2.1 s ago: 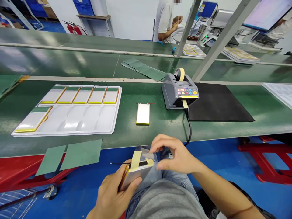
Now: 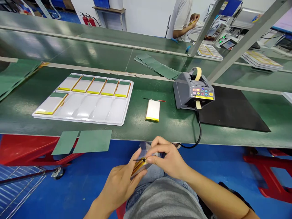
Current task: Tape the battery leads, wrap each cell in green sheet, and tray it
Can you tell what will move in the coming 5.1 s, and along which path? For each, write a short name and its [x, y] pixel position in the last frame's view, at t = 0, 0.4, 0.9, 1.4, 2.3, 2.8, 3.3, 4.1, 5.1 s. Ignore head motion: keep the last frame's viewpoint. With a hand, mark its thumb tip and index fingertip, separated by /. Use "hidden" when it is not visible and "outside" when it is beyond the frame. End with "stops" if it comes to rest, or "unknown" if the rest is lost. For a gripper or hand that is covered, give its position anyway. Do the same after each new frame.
silver battery pack with yellow edges: [139, 167] [119, 178] [100, 184] [94, 169] [82, 187] [105, 179] [124, 180] hidden [121, 156]
small green insulating sheet: [101, 141] [101, 141] [101, 141] [100, 143] [90, 155] [123, 166] [132, 162] hidden [125, 132]
piece of yellow tape: [145, 161] [125, 170] hidden hidden hidden hidden hidden hidden hidden
left hand: [143, 172]/[140, 151] [128, 178]/[120, 157] [106, 170]/[108, 161] [101, 154]/[101, 155] [83, 167]/[92, 169] [115, 179]/[105, 151] [124, 164]/[129, 154] unknown
right hand: [145, 160]/[145, 158] [128, 168]/[123, 168] [110, 158]/[107, 160] [102, 156]/[101, 148] [89, 168]/[96, 160] [118, 152]/[126, 153] [125, 155]/[128, 156] [149, 132]/[150, 135] [151, 130]/[150, 136]

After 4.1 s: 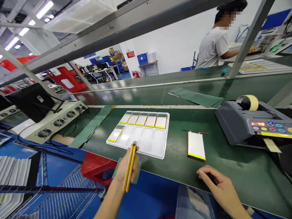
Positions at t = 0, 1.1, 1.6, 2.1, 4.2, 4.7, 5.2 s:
silver battery pack with yellow edges: hidden [169, 197] [203, 210] outside hidden hidden hidden
small green insulating sheet: hidden [170, 165] [206, 180] [274, 207] hidden hidden hidden
right hand: [198, 172]/[199, 177] [200, 170]/[200, 177] [214, 179]/[212, 188] outside outside/[285, 199] outside/[287, 203] unknown

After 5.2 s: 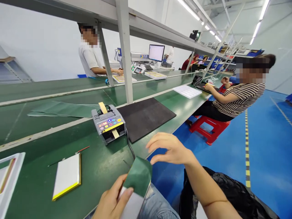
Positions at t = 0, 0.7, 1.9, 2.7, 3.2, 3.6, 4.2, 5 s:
silver battery pack with yellow edges: hidden [173, 146] [159, 151] [128, 171] [120, 199] [116, 208] [120, 203] [120, 203]
small green insulating sheet: hidden [173, 142] [159, 148] [125, 168] [105, 181] [113, 184] [124, 190] [127, 208]
piece of yellow tape: hidden [182, 132] [167, 138] [137, 152] [124, 170] [123, 177] [132, 174] [129, 172]
right hand: [151, 164]/[150, 157] [186, 148]/[181, 150] [172, 154]/[167, 157] [129, 187]/[126, 185] [139, 194]/[130, 199] [130, 180]/[126, 177] [136, 181]/[138, 184] [133, 169]/[134, 172]

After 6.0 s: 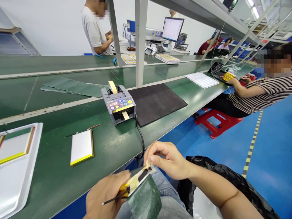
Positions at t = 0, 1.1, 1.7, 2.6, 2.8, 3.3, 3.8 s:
silver battery pack with yellow edges: [135, 189] hidden [137, 191] [149, 147] [162, 127] [181, 113] [201, 93]
small green insulating sheet: [146, 200] hidden [133, 155] [141, 130] [157, 115] [183, 103] [196, 88]
piece of yellow tape: [148, 164] hidden [149, 154] [174, 136] [177, 133] hidden hidden
right hand: [148, 159]/[149, 164] [155, 154]/[150, 164] [144, 159]/[142, 160] [176, 132]/[170, 139] [179, 137]/[172, 128] [186, 116]/[181, 118] [200, 97]/[203, 96]

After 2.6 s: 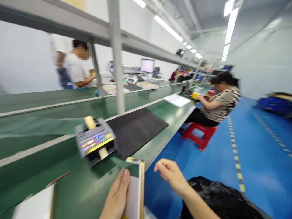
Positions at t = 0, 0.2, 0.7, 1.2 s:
silver battery pack with yellow edges: [135, 190] [147, 159] [165, 138] [180, 113]
small green insulating sheet: [124, 168] [140, 146] [165, 127] [175, 110]
left hand: [128, 167]/[130, 162] [142, 151]/[142, 149] [156, 145]/[153, 138] [149, 156]/[157, 148]
right hand: [160, 163]/[157, 172] [163, 168]/[157, 158] [170, 140]/[166, 142] [180, 117]/[182, 116]

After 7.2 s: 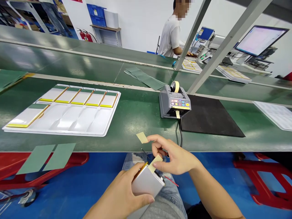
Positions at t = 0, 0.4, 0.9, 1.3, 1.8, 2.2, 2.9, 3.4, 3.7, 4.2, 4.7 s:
silver battery pack with yellow edges: [146, 186] [147, 186] [143, 173] [145, 171] [140, 172] [140, 184] [135, 177] [140, 172] [141, 171] [140, 170] [140, 173]
piece of yellow tape: [142, 137] [141, 138] [155, 131] [156, 132] [165, 124] [162, 175] [154, 160] [153, 163] [154, 163] [152, 162] [151, 165]
piece of yellow tape: [156, 162] [156, 161] [151, 154] [147, 161] [143, 159] [145, 164] [139, 159] [142, 164] [142, 165] [141, 165] [140, 171]
left hand: [151, 195]/[151, 167] [152, 195]/[152, 169] [145, 178]/[144, 160] [144, 178]/[144, 162] [141, 178]/[140, 156] [147, 194]/[148, 164] [140, 179]/[139, 157] [142, 176]/[140, 158] [142, 177]/[140, 161] [141, 175]/[139, 158] [140, 177]/[138, 167]
right hand: [155, 165]/[145, 142] [154, 166]/[143, 143] [150, 157]/[154, 131] [150, 161]/[154, 137] [159, 157]/[162, 136] [163, 178]/[170, 170] [153, 169]/[154, 150] [153, 162]/[154, 163] [154, 165]/[155, 161] [158, 162]/[156, 165] [151, 167]/[151, 160]

